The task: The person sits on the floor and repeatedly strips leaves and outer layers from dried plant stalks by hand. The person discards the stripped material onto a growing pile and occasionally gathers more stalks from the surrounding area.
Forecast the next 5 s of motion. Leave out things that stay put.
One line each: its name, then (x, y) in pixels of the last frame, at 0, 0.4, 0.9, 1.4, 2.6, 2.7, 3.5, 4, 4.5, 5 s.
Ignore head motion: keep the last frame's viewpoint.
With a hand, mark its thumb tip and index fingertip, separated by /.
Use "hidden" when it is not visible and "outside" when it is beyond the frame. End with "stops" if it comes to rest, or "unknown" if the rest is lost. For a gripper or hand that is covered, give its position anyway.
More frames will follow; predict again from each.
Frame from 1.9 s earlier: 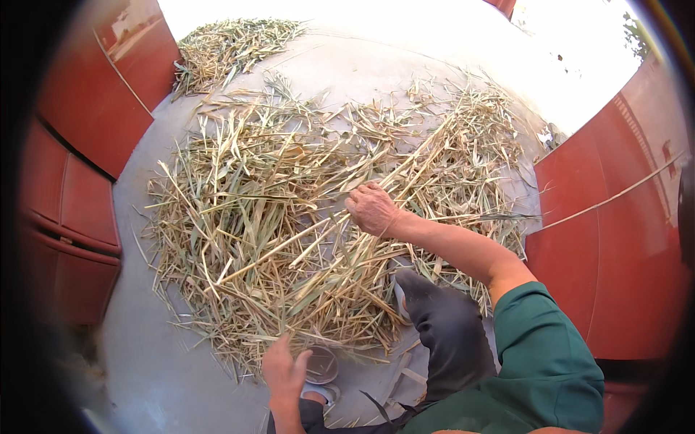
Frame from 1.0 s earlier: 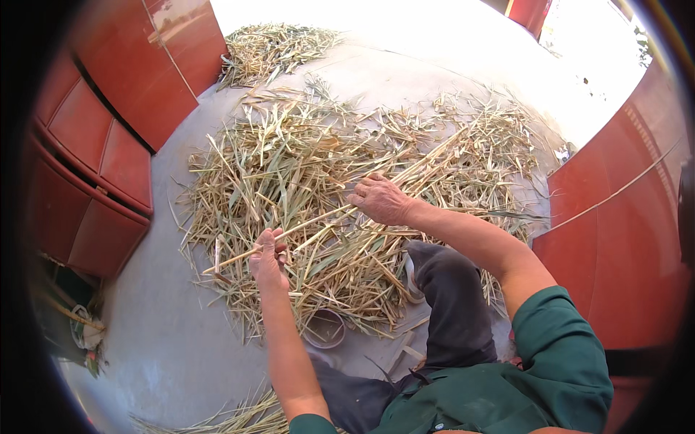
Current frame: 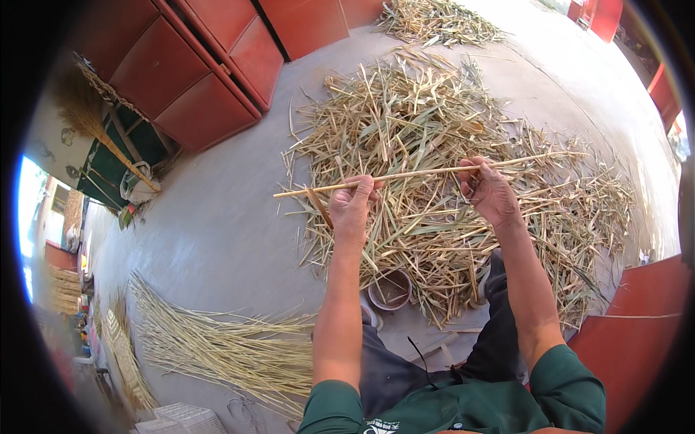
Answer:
long dried reed stalk with leafy tip: (424, 173) (447, 169) (461, 181) (462, 180) (458, 186) (458, 187) (447, 185) (450, 178) (451, 182) (447, 186)
left hand: (367, 177)/(370, 179) (269, 196)/(269, 197) (406, 212)/(399, 205) (412, 204)/(413, 196) (404, 214)/(397, 207) (417, 213)/(410, 207) (407, 206)/(403, 201) (379, 209)/(373, 205) (420, 199)/(416, 194) (421, 204)/(413, 192)
right hand: (484, 165)/(474, 160) (498, 152)/(489, 152) (473, 169)/(466, 171) (478, 166)/(471, 171) (480, 169)/(471, 174) (471, 173)/(464, 177) (450, 185)/(446, 184) (478, 166)/(472, 168) (464, 172)/(460, 177) (461, 172)/(456, 183)

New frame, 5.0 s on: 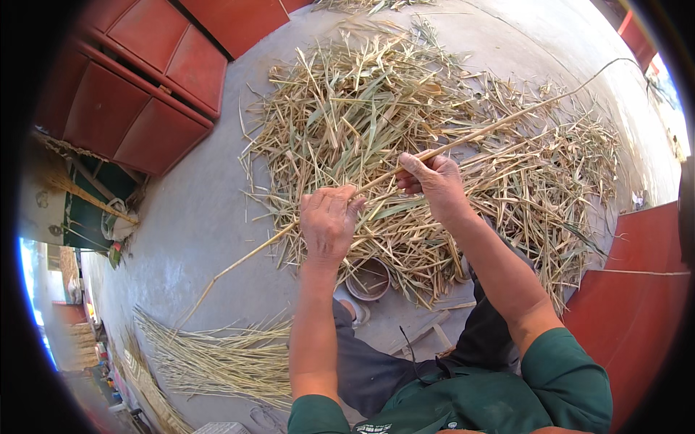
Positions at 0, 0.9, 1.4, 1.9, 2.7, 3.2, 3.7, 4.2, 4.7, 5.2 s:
left hand: (364, 200)/(352, 189) (345, 202)/(338, 193) (322, 196)/(304, 188) (336, 205)/(332, 200) (343, 206)/(339, 198) (294, 188)/(292, 190) (348, 200)/(335, 187) (323, 191)/(314, 188) (335, 190)/(324, 187) (350, 196)/(344, 196)
right hand: (406, 155)/(404, 166) (417, 146)/(417, 158) (421, 148)/(420, 153) (426, 146)/(423, 148) (410, 155)/(406, 158) (408, 164)/(403, 165) (414, 154)/(409, 158) (416, 154)/(413, 164) (414, 156)/(413, 168) (408, 157)/(406, 172)

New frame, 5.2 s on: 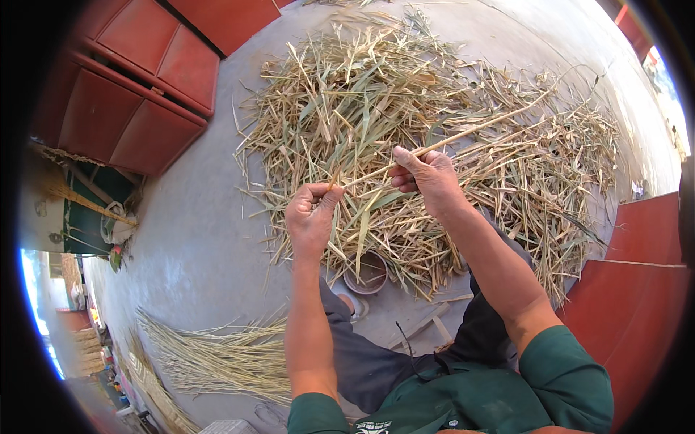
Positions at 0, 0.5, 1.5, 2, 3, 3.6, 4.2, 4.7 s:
long dried reed stalk with leafy tip: (380, 171) (388, 166) (376, 179) (368, 176) (375, 189) (369, 186) (362, 181) (370, 178)
left hand: (341, 190)/(335, 191) (310, 188)/(295, 187) (347, 185)/(341, 182) (338, 199)/(328, 195) (359, 197)/(357, 197) (347, 192)/(332, 184) (361, 190)/(352, 184) (343, 185)/(328, 177)
right hand: (399, 148)/(398, 164) (405, 146)/(405, 152) (395, 159)/(393, 169) (398, 151)/(395, 158) (388, 171)/(387, 170) (387, 169)/(386, 169) (385, 166)/(384, 167) (390, 164)/(388, 166)

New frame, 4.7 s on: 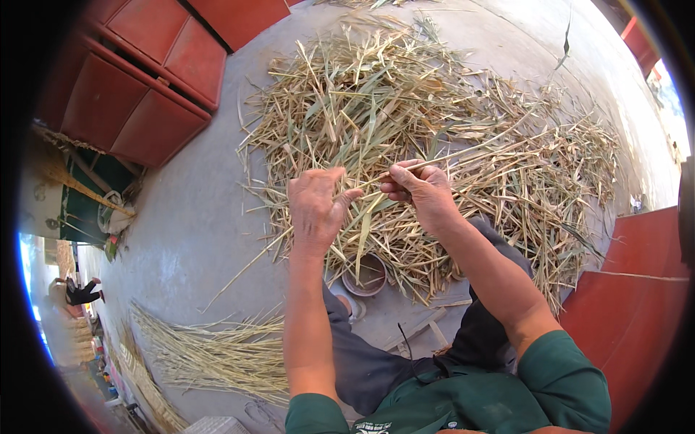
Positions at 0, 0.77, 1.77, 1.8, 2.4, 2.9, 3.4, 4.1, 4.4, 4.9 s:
long dried reed stalk with leafy tip: (375, 180) (369, 189) (373, 186) (373, 185) (376, 186) (373, 194) (376, 197) (291, 261) (242, 304) (289, 413)
left hand: (348, 185)/(334, 177) (354, 192)/(351, 195) (365, 193)/(363, 194) (363, 192)/(362, 193) (367, 199)/(364, 195) (362, 204)/(356, 201) (366, 213)/(361, 210) (333, 244)/(323, 242) (267, 292)/(259, 294) (264, 359)/(252, 351)
right hand: (395, 167)/(393, 169) (387, 172)/(384, 174) (400, 165)/(395, 163) (400, 166)/(394, 165) (396, 170)/(390, 167) (440, 139)/(437, 146) (412, 168)/(415, 167) (534, 131)/(531, 129) (538, 141)/(532, 139) (416, 213)/(414, 213)

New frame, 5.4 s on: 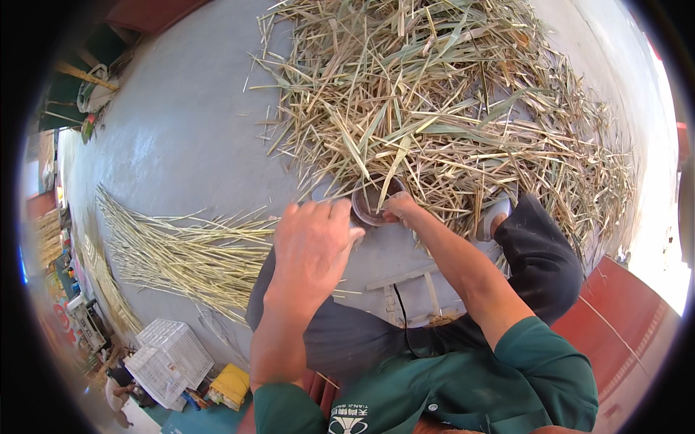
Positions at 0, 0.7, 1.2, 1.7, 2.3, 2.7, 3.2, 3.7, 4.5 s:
long dried reed stalk: hidden hidden hidden hidden (502, 123) (507, 108) (585, 53) (569, 130) (589, 138)
handful of dried leaves: (393, 171) (395, 131) (377, 32) hidden hidden hidden hidden hidden hidden
left hand: (359, 232)/(346, 203) (368, 247)/(357, 208) (375, 252)/(369, 211) (380, 255)/(373, 213) (391, 247)/(390, 209) (399, 235)/(390, 205) (410, 176)/(412, 148) (522, 122)/(515, 110) (571, 159)/(572, 153)
right hand: (381, 203)/(384, 205) (393, 178)/(393, 183) (369, 55)/(367, 59) (376, 217)/(375, 211) (458, 118)/(458, 117) (487, 96)/(482, 99) (564, 31)/(560, 36) (542, 104)/(532, 108) (563, 113)/(557, 114)

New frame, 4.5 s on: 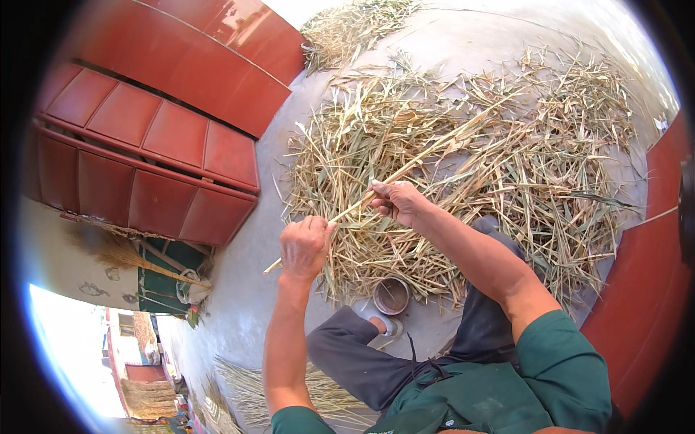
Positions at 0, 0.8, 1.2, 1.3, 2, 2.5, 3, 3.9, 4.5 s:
long dried reed stalk: (389, 180) (362, 181) (361, 197) (359, 198) (366, 197) (375, 191) (372, 192) (354, 201) (350, 204)
left hand: (335, 226)/(324, 228) (305, 217)/(299, 220) (316, 223)/(309, 225) (328, 222)/(319, 222) (309, 202)/(297, 200) (312, 205)/(311, 210) (327, 218)/(319, 219) (342, 211)/(337, 209) (318, 202)/(304, 201)
right hand: (378, 182)/(376, 187) (417, 194)/(419, 186) (377, 180)/(374, 188) (375, 181)/(373, 189) (376, 184)/(372, 189) (367, 188)/(364, 190) stops

